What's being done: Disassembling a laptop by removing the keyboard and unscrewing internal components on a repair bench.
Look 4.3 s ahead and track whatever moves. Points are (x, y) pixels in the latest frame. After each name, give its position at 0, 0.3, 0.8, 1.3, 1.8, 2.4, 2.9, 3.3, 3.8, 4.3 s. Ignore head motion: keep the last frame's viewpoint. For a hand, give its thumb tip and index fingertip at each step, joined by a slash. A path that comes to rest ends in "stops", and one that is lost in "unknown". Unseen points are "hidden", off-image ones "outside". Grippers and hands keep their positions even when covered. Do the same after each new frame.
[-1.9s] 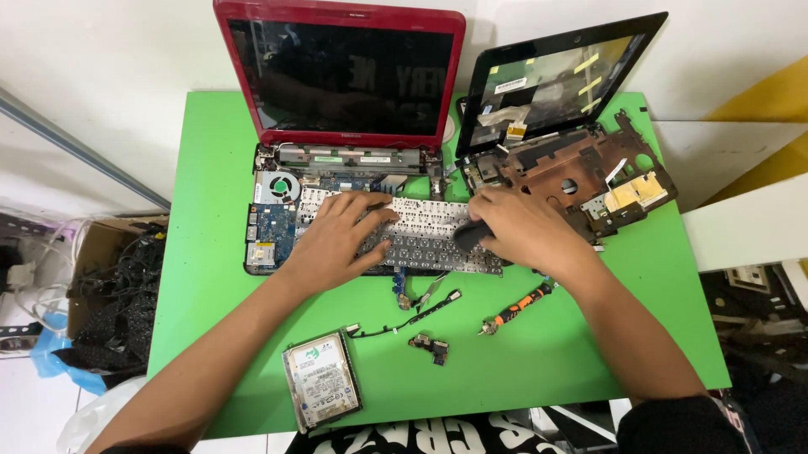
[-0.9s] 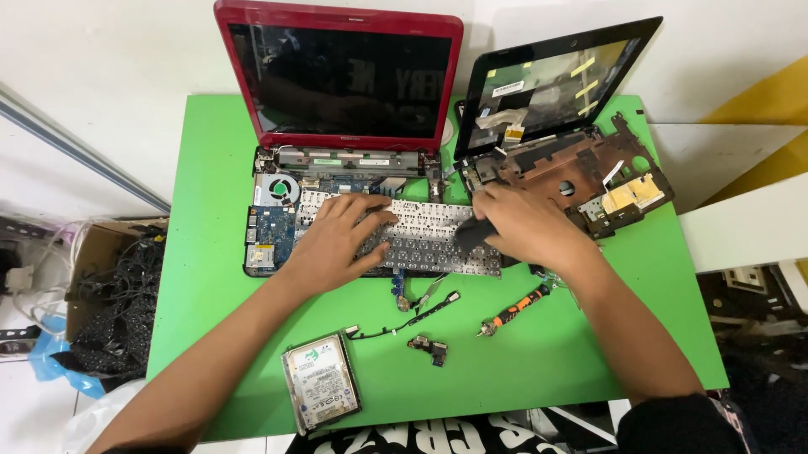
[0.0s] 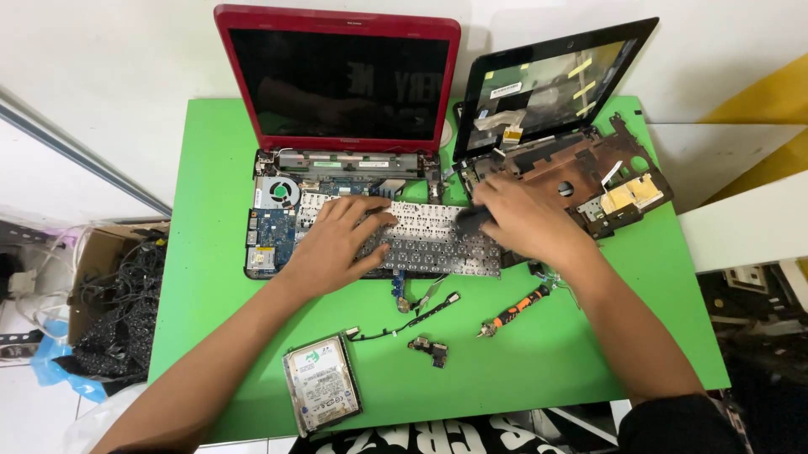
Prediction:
black cleaning cloth: (472, 221) (473, 254) (478, 236) (481, 243) (478, 244) (480, 238) (477, 246) (470, 264) (472, 233) (485, 232)
right hand: (490, 228)/(486, 209) (492, 254)/(481, 241) (497, 241)/(488, 216) (494, 248)/(483, 225) (493, 255)/(480, 234) (493, 245)/(483, 220) (496, 254)/(485, 239) (488, 263)/(468, 249) (492, 243)/(479, 227) (505, 239)/(490, 227)

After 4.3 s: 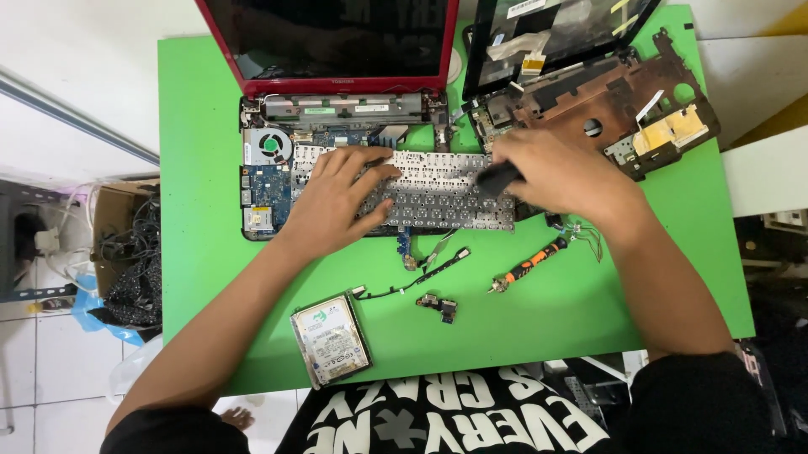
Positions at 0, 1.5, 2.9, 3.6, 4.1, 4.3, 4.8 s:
black laptop keyboard with silver back: (403, 189) (402, 189) (403, 198) (365, 114) (326, 148) (294, 140) (299, 153)
black cleaning cloth: (495, 179) (496, 182) (515, 157) (629, 113) (536, 119) (540, 131) (522, 147)
left hand: (389, 201)/(393, 175) (390, 202)/(394, 176) (405, 246)/(401, 190) (295, 138)/(299, 130) (265, 120)/(279, 134) (246, 120)/(261, 138) (271, 129)/(278, 147)
right hand: (518, 186)/(501, 173) (516, 190)/(504, 175) (536, 168)/(520, 137) (597, 96)/(623, 76) (515, 123)/(529, 113) (523, 133)/(530, 105) (517, 145)/(499, 157)

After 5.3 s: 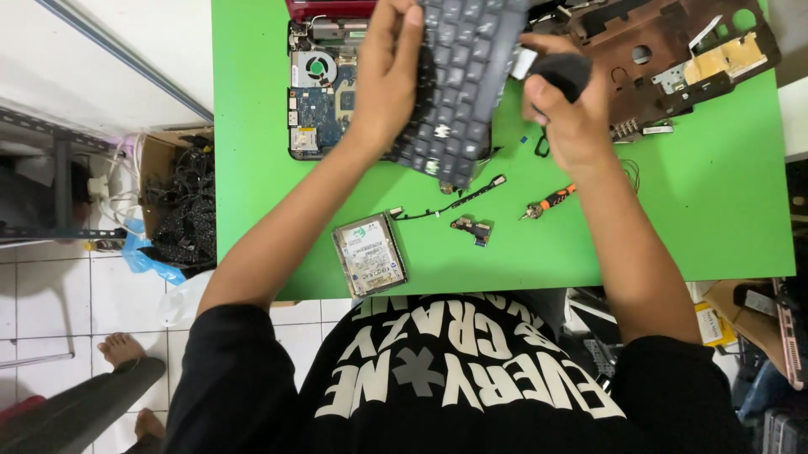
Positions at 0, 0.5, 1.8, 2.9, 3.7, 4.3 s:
black laptop keyboard with silver back: (457, 76) (544, 77) (597, 81) (437, 193) (449, 194) (449, 194)
black cleaning cloth: (563, 74) (642, 40) (694, 56) (483, 154) (588, 58) (547, 90)
small blue circuit board with ribbon cable: (447, 185) (447, 185) (437, 162) (469, 71) (482, 48) (556, 57)
left hand: (416, 15)/(430, 24) (456, 42)/(459, 33) (426, 155)/(447, 134) (430, 69)/(441, 39) (448, 61)/(448, 45) (482, 110)/(487, 76)
right hand: (528, 83)/(520, 47) (582, 58)/(607, 32) (644, 69)/(650, 52) (458, 157)/(444, 139) (552, 77)/(576, 36) (577, 49)/(584, 29)

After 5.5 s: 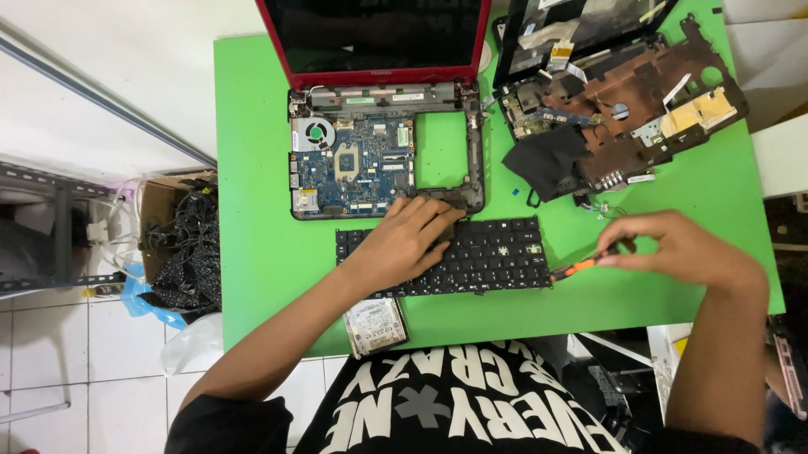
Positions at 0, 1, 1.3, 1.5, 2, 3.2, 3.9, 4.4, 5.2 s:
orange and black screwdriver: (590, 262) (518, 141) (524, 136) (516, 140) (491, 141) (395, 97) (390, 91) (394, 95) (386, 108)
left hand: (447, 243)/(461, 213) (413, 193)/(412, 174) (406, 190)/(406, 163) (357, 161)/(377, 149) (398, 217)/(393, 155) (345, 129)/(369, 120) (365, 131)/(376, 126) (366, 132)/(378, 129) (372, 135)/(379, 131)
right hand: (607, 267)/(595, 260) (541, 110)/(531, 114) (545, 112)/(523, 124) (531, 123)/(519, 134) (490, 141)/(492, 129) (392, 103)/(390, 101) (398, 102)/(397, 95) (398, 106)/(396, 98) (384, 118)/(386, 111)

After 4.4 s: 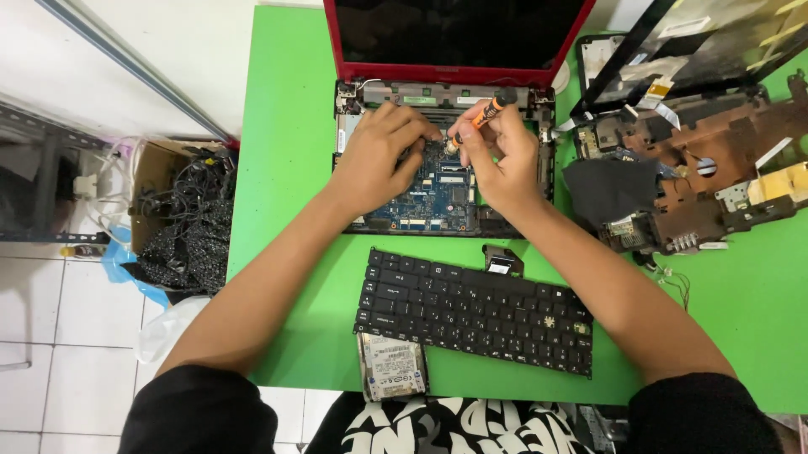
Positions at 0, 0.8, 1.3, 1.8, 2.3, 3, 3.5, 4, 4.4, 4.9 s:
orange and black screwdriver: (481, 119) (465, 126) (463, 113) (465, 111) (454, 121) stops
left hand: (419, 145)/(433, 144) (424, 149)/(434, 146) (429, 153)/(443, 146) (435, 150)/(442, 138) (436, 149)/(445, 141) (437, 158)/(434, 135) (444, 153)/(449, 138) (442, 149)/(445, 136) (446, 151)/(448, 139) (451, 149)/(445, 139)
right hand: (468, 125)/(467, 115) (448, 135)/(451, 127) (452, 121)/(443, 109) (456, 128)/(462, 107) (453, 134)/(444, 119) (447, 133)/(455, 105) (448, 134)/(453, 115) (446, 137)/(450, 121) stops

